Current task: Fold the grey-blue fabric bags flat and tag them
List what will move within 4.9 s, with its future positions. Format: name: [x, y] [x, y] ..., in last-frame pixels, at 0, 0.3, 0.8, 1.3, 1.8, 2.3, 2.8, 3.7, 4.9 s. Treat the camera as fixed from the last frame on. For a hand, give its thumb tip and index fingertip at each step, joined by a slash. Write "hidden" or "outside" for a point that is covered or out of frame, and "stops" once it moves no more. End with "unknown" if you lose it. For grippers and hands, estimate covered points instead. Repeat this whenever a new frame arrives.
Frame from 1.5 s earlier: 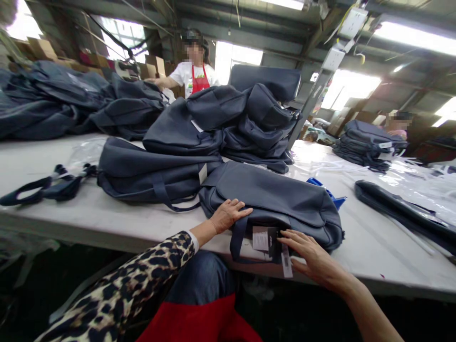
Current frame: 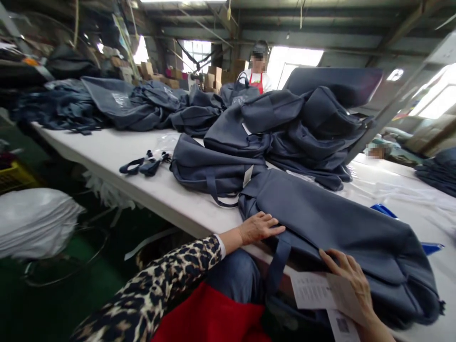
grey-blue fabric bag: [335, 239] [329, 237] [323, 231] [316, 226] [316, 226] [315, 226] [318, 228] [312, 224] [309, 225]
left hand: [271, 232]/[283, 229] [251, 226]/[250, 203] [247, 220]/[245, 203] [249, 221]/[245, 212] [253, 214]/[252, 209] [249, 195]/[251, 206] [245, 198]/[247, 193] [292, 224]/[295, 219] [380, 283]/[392, 280]
right hand: [326, 269]/[319, 254] [330, 268]/[321, 252] [250, 222]/[258, 216] [257, 220]/[261, 217] [265, 212]/[263, 207] [256, 221]/[249, 208] [252, 227]/[247, 215] [417, 319]/[412, 296] [441, 328]/[442, 304]

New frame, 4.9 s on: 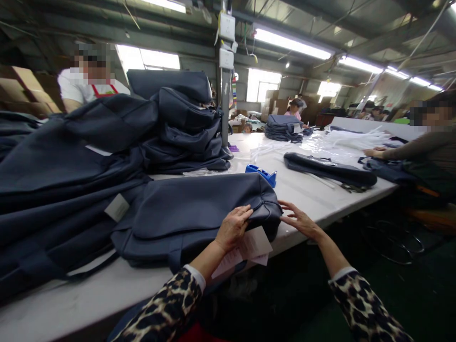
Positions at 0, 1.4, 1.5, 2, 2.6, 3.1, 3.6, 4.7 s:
bunch of black and white hang tags: [249, 249] [249, 249] [249, 249] [249, 249] [245, 240] [246, 214] [242, 224] [240, 227]
left hand: [248, 219]/[253, 211] [253, 245]/[258, 229] [249, 244]/[253, 230] [213, 247]/[222, 235] [207, 232]/[215, 235] [197, 227]/[198, 241] [208, 247]/[213, 233] [213, 246]/[219, 229]
right hand: [279, 216]/[277, 203] [268, 240]/[258, 223] [265, 243]/[257, 224] [261, 248]/[242, 247] [234, 230]/[233, 229] [244, 217]/[249, 215] [228, 224]/[230, 222] [234, 262]/[217, 264]

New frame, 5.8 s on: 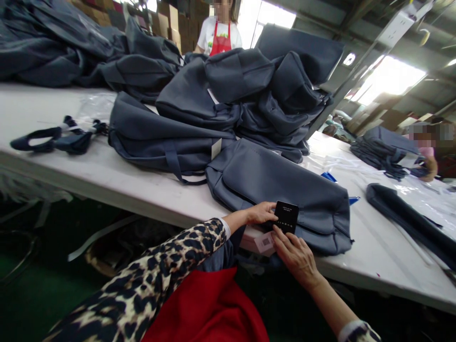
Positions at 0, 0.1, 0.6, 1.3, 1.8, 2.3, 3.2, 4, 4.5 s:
bunch of black and white hang tags: [286, 219] [286, 219] [289, 216] [291, 213] [289, 215] [291, 214] [287, 206] stops
left hand: [279, 222]/[285, 215] [278, 222]/[285, 215] [280, 222]/[286, 214] [279, 219]/[284, 211] [271, 232]/[281, 221] [275, 232]/[290, 226] [282, 189]/[282, 191] [289, 241]/[296, 215] [285, 242]/[295, 221]
right hand: [280, 246]/[271, 236] [280, 247]/[270, 235] [292, 227]/[290, 231] [292, 216]/[299, 205] [295, 213]/[304, 203] [294, 228]/[293, 220] [297, 182]/[297, 190] unknown

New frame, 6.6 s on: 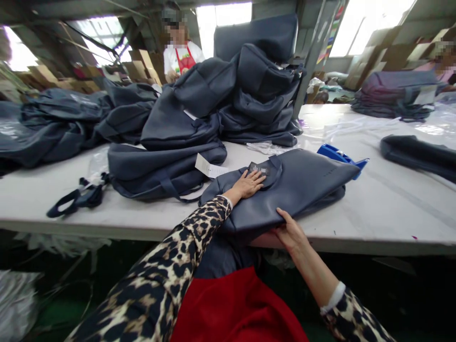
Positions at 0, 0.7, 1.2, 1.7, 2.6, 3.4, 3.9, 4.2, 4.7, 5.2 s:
grey-blue fabric bag: [281, 190] [280, 191] [261, 199] [273, 194] [265, 194] [264, 195] [269, 195] [269, 192] [274, 192] [282, 192]
left hand: [262, 185]/[266, 177] [269, 186]/[267, 177] [269, 186]/[268, 176] [270, 187]/[268, 178] [212, 221]/[208, 218] [203, 220]/[206, 228] [219, 225]/[212, 222] [212, 216]/[212, 219] [203, 216]/[208, 228] [205, 223]/[205, 234]
right hand: [275, 210]/[276, 206] [279, 218]/[278, 229] [311, 190]/[317, 179] [304, 185]/[308, 176] [270, 189]/[269, 178] [268, 189]/[268, 178] stops

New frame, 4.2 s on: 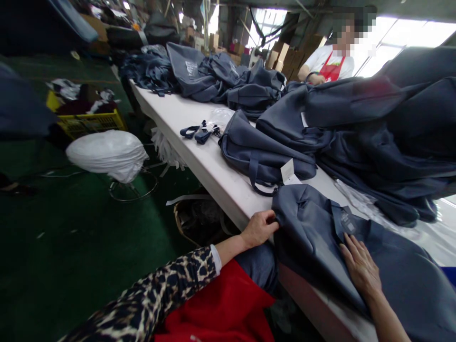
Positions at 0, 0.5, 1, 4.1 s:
grey-blue fabric bag: [353, 256] [359, 263] [369, 272] hidden
grey-blue fabric bag: [260, 154] [260, 154] [260, 154] [284, 173]
left hand: [277, 225]/[274, 226] [273, 219]/[267, 230] [271, 226]/[263, 234] [307, 156]/[301, 153]
right hand: [343, 247]/[346, 235] [340, 246]/[344, 234] [338, 247]/[343, 234] [352, 262]/[345, 246]

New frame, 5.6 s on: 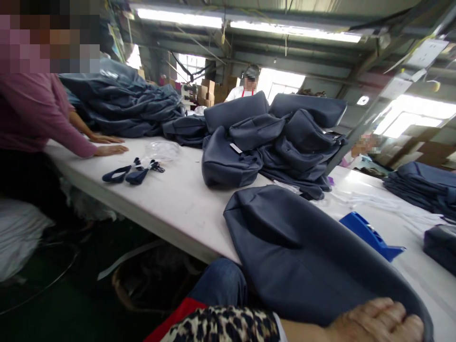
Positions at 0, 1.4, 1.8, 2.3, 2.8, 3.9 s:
grey-blue fabric bag: hidden [283, 261] [313, 223] [297, 233] [286, 233] [278, 235]

